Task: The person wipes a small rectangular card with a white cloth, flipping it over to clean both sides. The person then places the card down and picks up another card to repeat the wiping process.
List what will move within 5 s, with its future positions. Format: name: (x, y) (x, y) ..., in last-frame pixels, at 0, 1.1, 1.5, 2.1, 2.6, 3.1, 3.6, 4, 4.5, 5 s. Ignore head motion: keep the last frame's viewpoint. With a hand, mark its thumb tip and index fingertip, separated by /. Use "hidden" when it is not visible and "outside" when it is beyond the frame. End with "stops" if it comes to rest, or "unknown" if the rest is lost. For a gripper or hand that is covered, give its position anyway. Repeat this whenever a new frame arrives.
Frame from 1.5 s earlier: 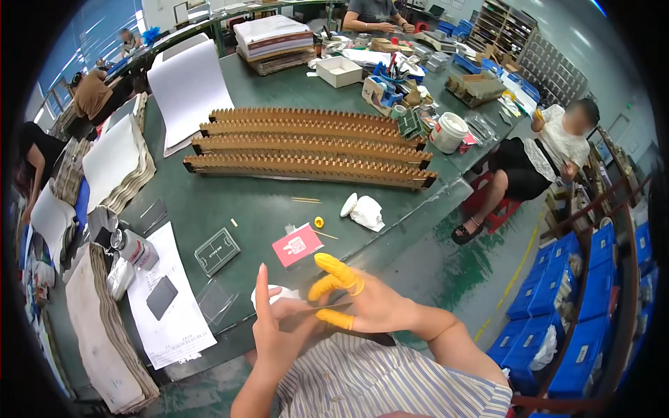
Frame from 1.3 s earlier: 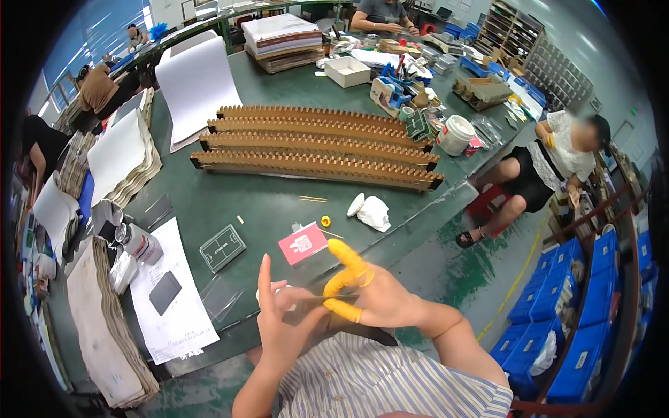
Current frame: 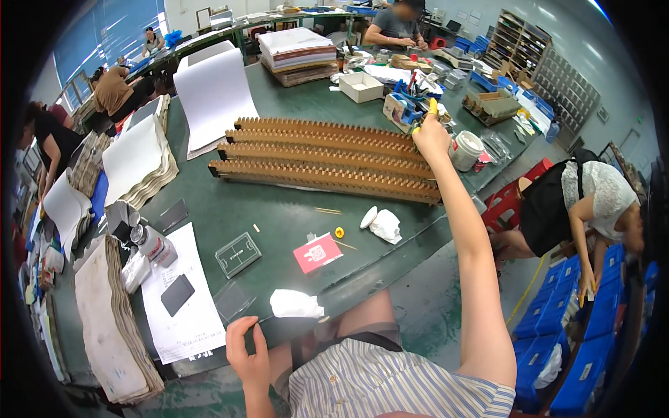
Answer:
green soccer-pitch card: (420, 125) (424, 139) stops
green soccer-pitch card: (237, 254) (237, 254) (230, 255) (227, 266) (270, 294) (296, 285) (297, 315) (292, 321) (295, 320) (297, 319)
left hand: (255, 329)/(253, 323) (226, 256)/(217, 246) (216, 259)/(209, 249) (208, 266)/(210, 263) (247, 305)/(233, 286) (202, 304)/(193, 293) (291, 324)/(290, 321) (285, 332)/(284, 330) (287, 332)/(290, 325) (289, 330)/(292, 325)
right hand: (419, 129)/(433, 119) (405, 226)/(413, 199) (322, 272)/(323, 242) (280, 279)/(287, 234) (282, 288)/(281, 251) (314, 281)/(322, 239) (318, 311)/(318, 270) (331, 263)/(325, 250) (323, 264)/(319, 254) (324, 265)/(318, 253)

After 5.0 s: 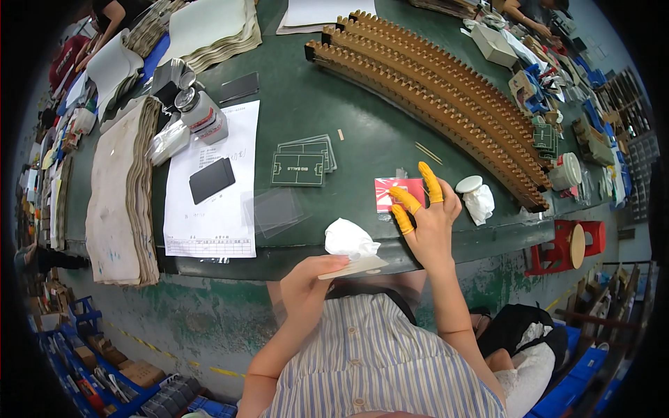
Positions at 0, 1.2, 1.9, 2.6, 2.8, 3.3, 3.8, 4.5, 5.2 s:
green soccer-pitch card: (353, 268) (365, 279) (361, 279) (358, 280) (357, 280) (354, 280) (351, 281) (346, 277) (352, 276)
left hand: (332, 270)/(339, 267) (335, 291)/(349, 278) (337, 287)/(343, 280) (334, 287)/(342, 281) (324, 292)/(342, 279) (333, 286)/(337, 281) (330, 286)/(334, 281) (324, 285)/(332, 277) (330, 279)/(336, 275)
right hand: (399, 210)/(399, 194) (363, 308)/(372, 288) (365, 304)/(365, 291) (360, 302)/(366, 288) (362, 299)/(378, 279) (361, 302)/(360, 290) (362, 297)/(368, 284) (394, 213)/(403, 192) (391, 215)/(398, 195)

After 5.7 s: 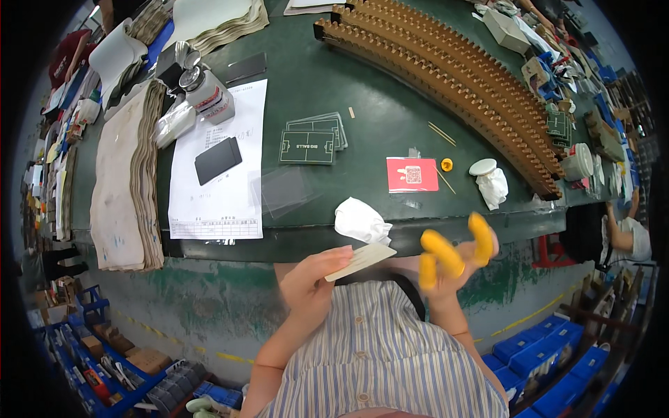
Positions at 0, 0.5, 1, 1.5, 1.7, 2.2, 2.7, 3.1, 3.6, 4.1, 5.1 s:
right hand: (416, 250)/(423, 234) (386, 284)/(400, 263) (391, 279)/(396, 272) (396, 273)/(396, 266) (391, 277)/(391, 271) (391, 275)/(390, 267) (394, 275)/(394, 269) (384, 281)/(388, 270) (371, 289)/(397, 261) (395, 274)/(395, 265) (397, 270)/(396, 262)

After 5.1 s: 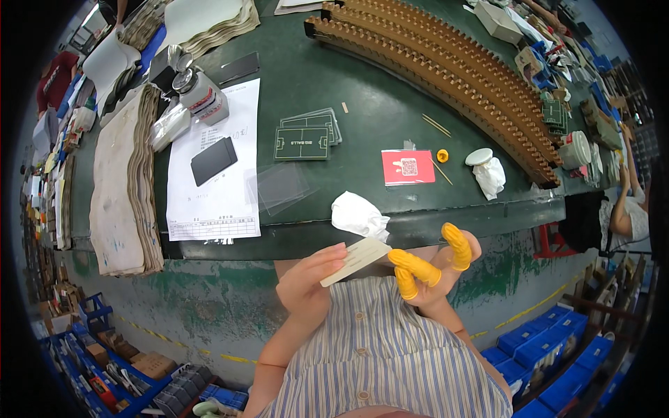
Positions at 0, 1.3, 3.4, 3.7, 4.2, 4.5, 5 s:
green soccer-pitch card: (356, 260) (332, 243) (343, 265) (340, 264) stops
left hand: (332, 267)/(342, 260) (316, 249)/(317, 243) (328, 267)/(324, 264) stops
right hand: (396, 263)/(394, 254) (408, 185)/(414, 168) (385, 276)/(386, 261) (380, 279)/(375, 266) (376, 278)/(371, 264) (374, 275)/(368, 259) (378, 272)/(370, 257)

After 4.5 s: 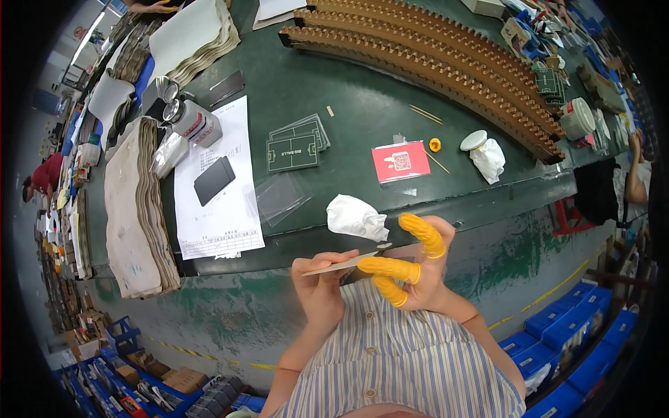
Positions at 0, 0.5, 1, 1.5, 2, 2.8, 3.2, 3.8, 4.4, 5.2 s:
right hand: (374, 275)/(364, 260) (378, 272)/(365, 258) (371, 278)/(364, 263) (382, 275)/(404, 238) (384, 268)/(389, 245) (393, 185)/(402, 161) (393, 186)/(402, 162) (385, 282)/(386, 264) (371, 286)/(369, 269) (370, 284)/(367, 271)

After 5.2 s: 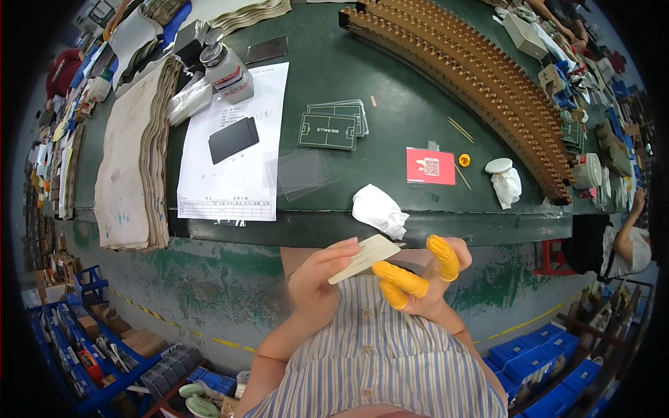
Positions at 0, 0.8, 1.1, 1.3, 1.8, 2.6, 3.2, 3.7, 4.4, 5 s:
right hand: (380, 280)/(383, 266) (378, 277)/(406, 248) (376, 279)/(377, 264) (380, 276)/(394, 253) (376, 282)/(375, 267) (368, 287)/(367, 272) (360, 288)/(358, 274) (350, 293)/(345, 284) (350, 293)/(343, 282) (353, 290)/(351, 274)

